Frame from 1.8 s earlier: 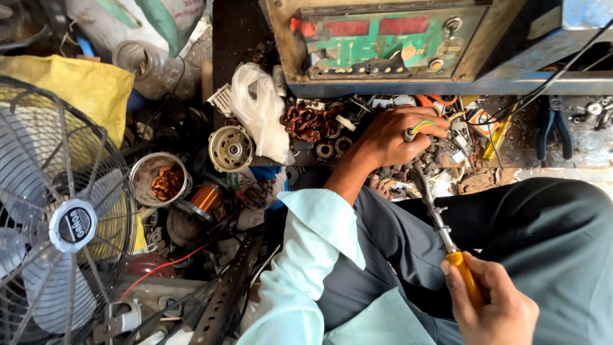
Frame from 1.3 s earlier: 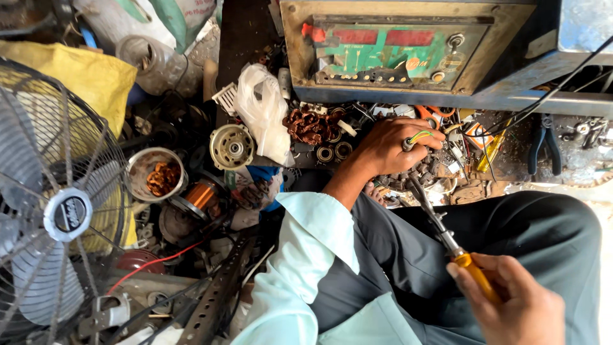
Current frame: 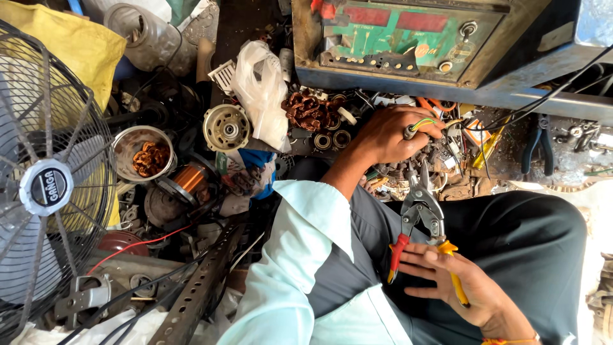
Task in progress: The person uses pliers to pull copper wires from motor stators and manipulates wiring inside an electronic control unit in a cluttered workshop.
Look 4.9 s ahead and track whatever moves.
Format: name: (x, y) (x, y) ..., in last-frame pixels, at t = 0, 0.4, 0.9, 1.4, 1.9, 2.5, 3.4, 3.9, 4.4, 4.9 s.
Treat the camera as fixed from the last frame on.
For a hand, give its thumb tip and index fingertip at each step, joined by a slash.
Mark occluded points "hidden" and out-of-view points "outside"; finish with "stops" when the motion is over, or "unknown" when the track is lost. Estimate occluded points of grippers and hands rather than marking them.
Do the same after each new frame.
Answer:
metal snips with red and yellow handles: (423, 223) (420, 227) (431, 232) (420, 239) (415, 238) (428, 255) (434, 260) (418, 255) (442, 252) (430, 249)
motor stator with shaft and green-yellow wires: (411, 142) (412, 143) (410, 145) (405, 151) (401, 148) (401, 147) (407, 151) (397, 146) (409, 154) (401, 151)
left hand: (425, 136)/(438, 137) (427, 137)/(439, 138) (424, 143)/(438, 140) (422, 147)/(438, 146) (418, 142)/(438, 140) (418, 141)/(435, 137) (427, 141)/(435, 132) (418, 134)/(425, 127) (425, 143)/(432, 128) (417, 139)/(432, 128)
right hand: (430, 253)/(404, 248) (421, 270)/(392, 254) (418, 263)/(413, 271) (400, 259)/(405, 269) (397, 251)/(415, 275) (420, 278)/(433, 278) (422, 290)/(436, 270) (402, 283)/(422, 293) (447, 284)/(457, 257) (439, 280)/(447, 257)

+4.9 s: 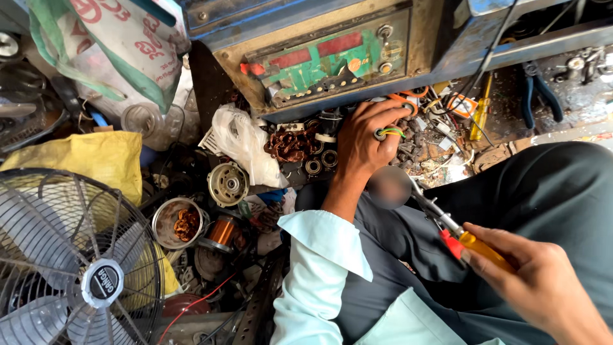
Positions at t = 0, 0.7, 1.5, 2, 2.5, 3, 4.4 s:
metal snips with red and yellow handles: (450, 227) (427, 229) (444, 224) (429, 217) (442, 210) (438, 213) (441, 215)
right hand: (468, 256)/(472, 229) (431, 256)/(444, 237) (459, 256)/(472, 232) (429, 238)/(445, 227) (432, 228)/(438, 241) (425, 228)/(437, 249) (444, 245)/(457, 229)

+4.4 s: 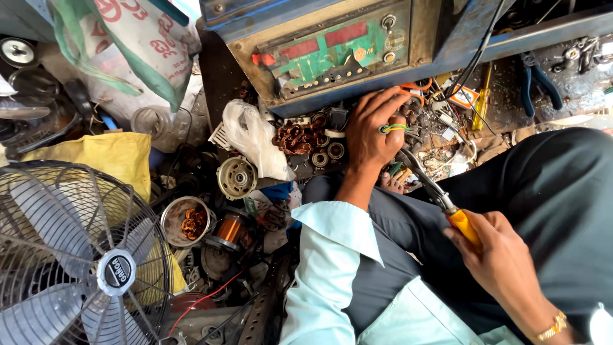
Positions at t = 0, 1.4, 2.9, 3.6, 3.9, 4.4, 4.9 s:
metal snips with red and yellow handles: (447, 204) (452, 196) (435, 205) (441, 206) (440, 205) (430, 206) (433, 208)
motor stator with shaft and green-yellow wires: (388, 138) (382, 132) (382, 141) (380, 138) (378, 137) stops
right hand: (451, 234)/(464, 217) (475, 211)/(484, 210) (422, 221)/(442, 234) (440, 236)/(451, 232) (445, 233)/(445, 231) (426, 228)/(439, 220) (420, 223)/(431, 231)

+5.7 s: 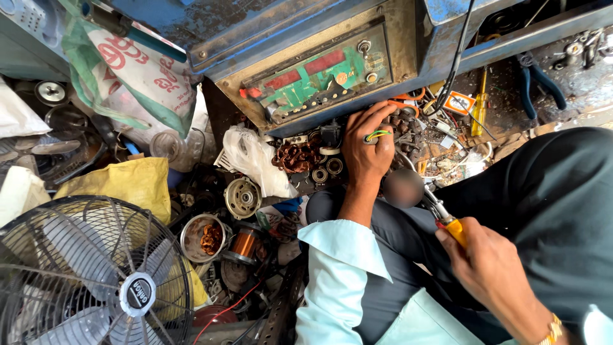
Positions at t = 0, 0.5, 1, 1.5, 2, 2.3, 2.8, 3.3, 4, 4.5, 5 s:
metal snips with red and yellow handles: (439, 211) (431, 213) (434, 210) (439, 220) (426, 216) (429, 216) (440, 214) (436, 217) (440, 221) (457, 238) (474, 232)
motor stator with shaft and green-yellow wires: (375, 146) (373, 149) (371, 146) (372, 148) (373, 145) (374, 145) (375, 141) (376, 143) (380, 140) (385, 141) (387, 140)
left hand: (385, 128)/(391, 106) (383, 126)/(390, 107) (381, 125)/(390, 104) (381, 126)/(389, 105) (382, 124)/(392, 104) (383, 124)/(392, 105) (384, 122)/(391, 102) (384, 124)/(392, 104) (387, 121)/(392, 103) (392, 125)/(398, 105) (393, 128)/(406, 107)
right hand: (436, 234)/(460, 236) (427, 243)/(437, 240) (445, 247)/(437, 232) (446, 261)/(451, 258) (425, 260)/(435, 238) (422, 247)/(442, 230) (438, 241)/(449, 224) (433, 238)/(453, 234) (431, 239)/(437, 253) (461, 246)/(464, 230) (478, 248)/(504, 239)

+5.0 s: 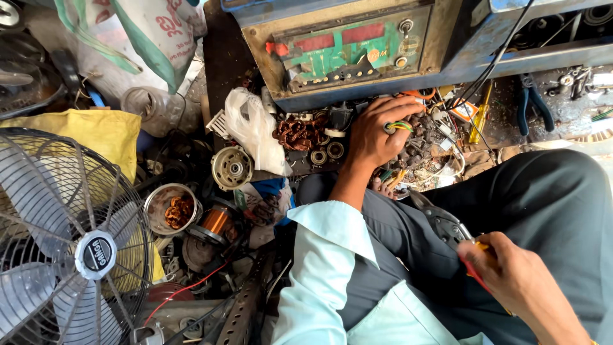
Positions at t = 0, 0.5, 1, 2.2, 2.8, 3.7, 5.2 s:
metal snips with red and yellow handles: (458, 236) (465, 228) (457, 224) (451, 218) (455, 214) (440, 210) (436, 210)
left hand: (401, 126)/(416, 107) (404, 128)/(419, 109) (403, 128)/(417, 109) (400, 127)/(417, 116) (403, 130)/(419, 115) (409, 134)/(423, 119) (411, 131)/(427, 113)
right hand: (461, 251)/(483, 245) (474, 255)/(493, 241) (462, 249)/(483, 235) (458, 246)/(464, 218) (471, 237)/(479, 212) (456, 239)/(468, 216) (429, 224)/(432, 237)

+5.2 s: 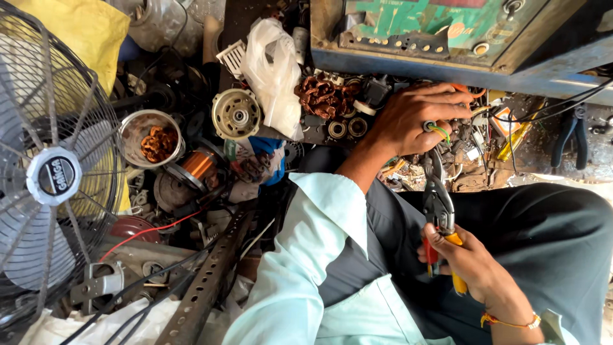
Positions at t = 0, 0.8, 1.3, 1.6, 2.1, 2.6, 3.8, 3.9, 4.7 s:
metal snips with red and yellow handles: (440, 216) (441, 216) (439, 220) (440, 221) (435, 221) (454, 223) (458, 221) (466, 222) (448, 217)
right hand: (429, 228)/(425, 241) (419, 229)/(431, 251) (415, 235)/(429, 255) (417, 234)/(439, 265) (423, 240)/(433, 249) (449, 254)/(459, 252) (459, 248)/(465, 240) (467, 250)/(481, 239) (441, 234)/(441, 247)

